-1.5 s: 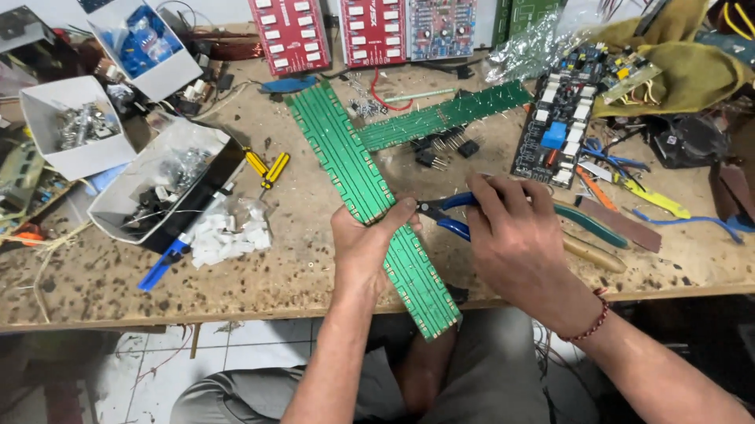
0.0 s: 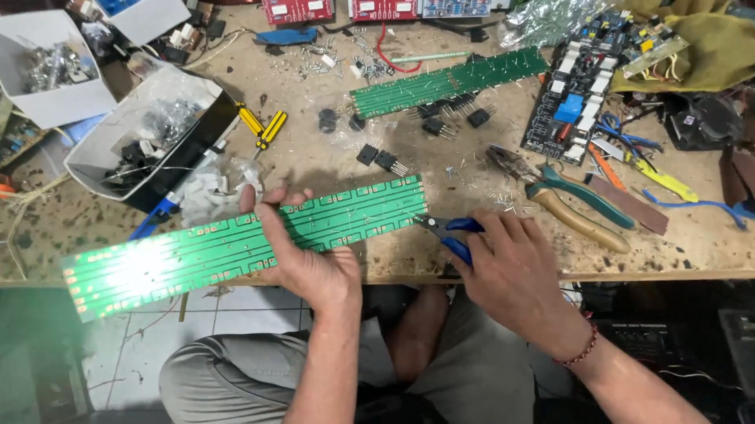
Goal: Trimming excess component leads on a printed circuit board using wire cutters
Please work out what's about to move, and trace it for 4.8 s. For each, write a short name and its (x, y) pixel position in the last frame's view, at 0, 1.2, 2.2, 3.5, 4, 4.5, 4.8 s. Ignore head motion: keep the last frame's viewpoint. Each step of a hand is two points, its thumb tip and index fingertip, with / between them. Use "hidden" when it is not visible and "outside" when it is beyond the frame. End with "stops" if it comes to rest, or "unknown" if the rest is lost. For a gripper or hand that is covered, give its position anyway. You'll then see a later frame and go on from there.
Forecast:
long green printed circuit board: (254, 244) (267, 235) (274, 231) (285, 219) (264, 184) (305, 148) (316, 140)
blue-handled wire cutters: (449, 233) (439, 207) (441, 205) (470, 192) (476, 179) (453, 219) (444, 223)
left hand: (264, 206)/(244, 195) (276, 195)/(268, 187) (278, 193)/(276, 186) (296, 182)/(277, 173) (277, 159)/(271, 141) (261, 137)/(325, 115) (279, 126)/(339, 114)
right hand: (445, 252)/(471, 241) (431, 220)/(459, 222) (432, 224)/(470, 212) (452, 203)/(473, 227) (505, 200)/(511, 198) (447, 236)/(474, 225) (437, 246)/(470, 229)

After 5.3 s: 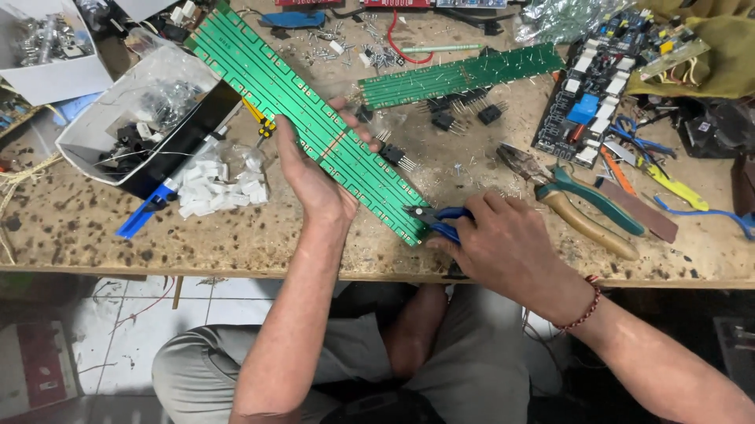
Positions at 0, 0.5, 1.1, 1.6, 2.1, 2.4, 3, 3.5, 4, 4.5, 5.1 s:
long green printed circuit board: (316, 127) (317, 130) (322, 133) (321, 135) (320, 136) (320, 139) (321, 139) (321, 138) (322, 137) (325, 142) (317, 134)
blue-handled wire cutters: (439, 219) (438, 215) (459, 193) (446, 207) (427, 214) (430, 213) (451, 206) (439, 211) (437, 211) (472, 175) (479, 158)
right hand: (434, 238)/(469, 231) (434, 237)/(473, 228) (487, 183)/(487, 191) (474, 204)/(478, 210) (445, 204)/(468, 212) (462, 212)/(474, 228) (465, 223)/(482, 220) (439, 228)/(471, 224) (428, 233)/(473, 226) (468, 199)/(491, 203) (475, 182)/(504, 174)

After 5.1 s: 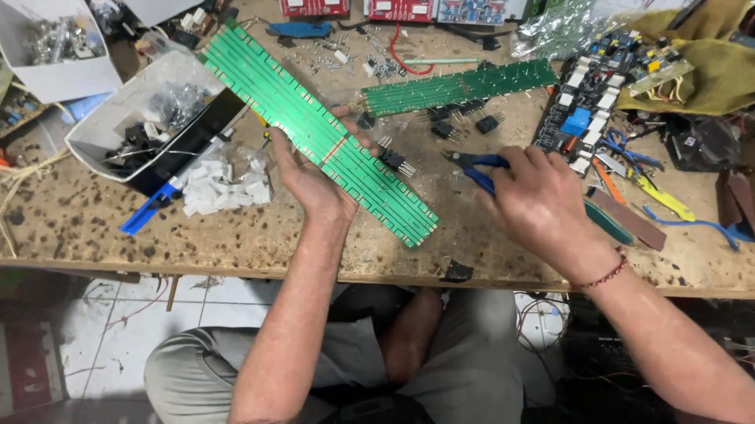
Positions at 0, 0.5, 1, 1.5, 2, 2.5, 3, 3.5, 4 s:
long green printed circuit board: (323, 139) (322, 138) (293, 145) (279, 154) (299, 195) (381, 291) (369, 260) (346, 274) (319, 292)
blue-handled wire cutters: (478, 166) (426, 215) (443, 201) (489, 168) (485, 139) (472, 139) (473, 174) (462, 184) (489, 175)
left hand: (275, 133)/(343, 107) (275, 133)/(339, 111) (249, 152)/(310, 109) (241, 163)/(291, 118) (344, 229)/(288, 135) (364, 254)/(441, 254) (352, 227)/(400, 236) (324, 246)/(375, 246) (291, 269)/(351, 287)
right hand: (473, 189)/(501, 182) (425, 235)/(460, 224) (440, 221)/(466, 211) (493, 199)/(506, 188) (465, 145)/(463, 166) (461, 160)/(449, 170) (466, 195)/(492, 187) (491, 204)/(474, 187) (474, 181)/(489, 177)

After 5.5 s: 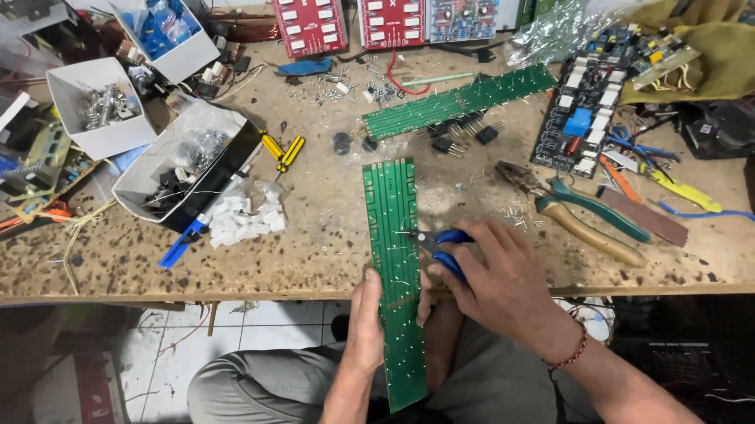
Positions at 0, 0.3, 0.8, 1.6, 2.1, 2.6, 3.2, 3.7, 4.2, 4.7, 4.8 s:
blue-handled wire cutters: (441, 246) (438, 255) (429, 256) (432, 257) (430, 251) (462, 204) (435, 241) (442, 244) stops
left hand: (370, 270)/(428, 286) (377, 272)/(425, 305) (372, 274)/(421, 294) (384, 279)/(426, 302) (379, 276)/(411, 272) (367, 268)/(421, 284) (376, 270)/(428, 292) (380, 267)/(430, 291) (382, 269)/(430, 286) (387, 268)/(433, 286) (390, 268)/(434, 288)
right hand: (433, 269)/(454, 250) (429, 277)/(458, 271) (419, 274)/(452, 272) (420, 287)/(460, 274) (420, 270)/(456, 265) (484, 223)/(488, 222) (454, 248)/(458, 246) (442, 266)/(452, 249) (445, 271)/(461, 262) stops

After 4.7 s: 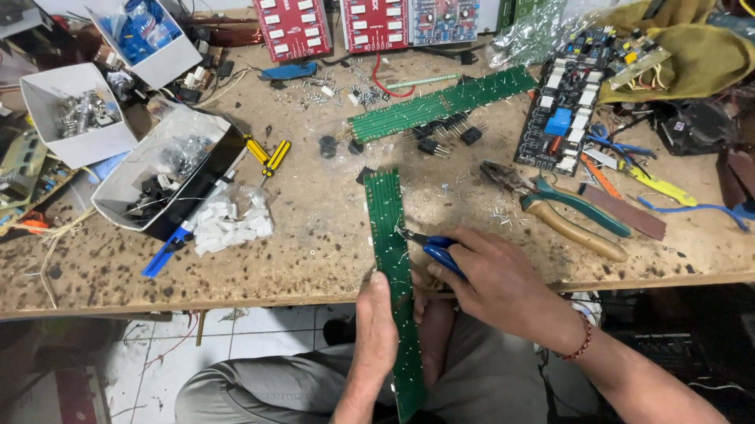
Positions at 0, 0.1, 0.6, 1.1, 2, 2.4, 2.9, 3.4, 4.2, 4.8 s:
blue-handled wire cutters: (434, 246) (435, 245) (435, 255) (426, 242) (463, 202) (464, 208) (437, 257) (437, 258) (440, 263) (428, 277)
left hand: (376, 272)/(422, 288) (379, 271)/(424, 291) (364, 276)/(372, 278) (371, 275)/(373, 274) (359, 270)/(415, 262) (357, 274)/(418, 289) (366, 275)/(419, 292) (373, 274)/(422, 297) (374, 274)/(425, 308) (379, 276)/(419, 272)
right hand: (434, 271)/(444, 263) (434, 269)/(446, 263) (424, 272)/(425, 281) (429, 246)/(454, 250) (463, 224)/(467, 213) (474, 219)/(484, 216) (439, 280)/(465, 260) (458, 252)/(476, 261) (442, 292)/(465, 269) (416, 302)/(447, 293)

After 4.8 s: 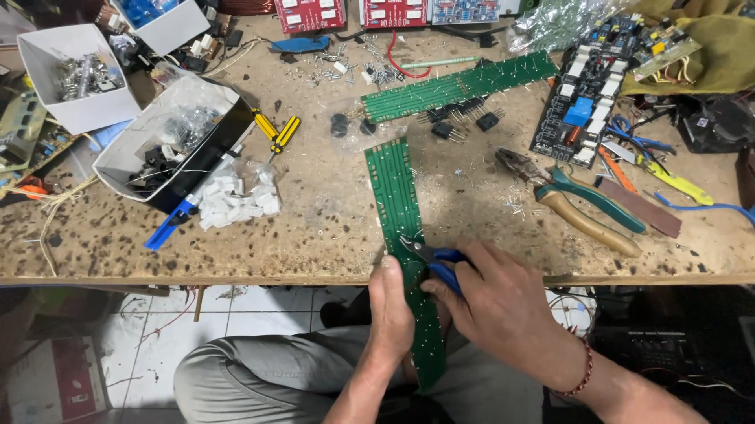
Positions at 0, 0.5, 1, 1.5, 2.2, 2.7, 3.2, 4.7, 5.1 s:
long green printed circuit board: (410, 269) (409, 266) (407, 260) (399, 261) (403, 262) (408, 257) (405, 257) (384, 252) (380, 255)
blue-handled wire cutters: (438, 261) (432, 253) (425, 229) (454, 193) (433, 213) (433, 225) (424, 222) (470, 184) (466, 195)
left hand: (389, 257)/(429, 256) (393, 255)/(428, 240) (384, 228)/(401, 247) (373, 226)/(427, 247) (381, 224)/(442, 254) (393, 234)/(415, 243) (386, 224)/(409, 239) (353, 216)/(409, 214) (348, 225)/(407, 213)
right hand: (425, 285)/(457, 278) (416, 286)/(456, 276) (414, 244)/(443, 250) (478, 203)/(487, 216) (420, 249)/(467, 225) (418, 253)/(459, 246) (413, 238)/(446, 243) (460, 206)/(480, 230) (494, 211)/(492, 210)

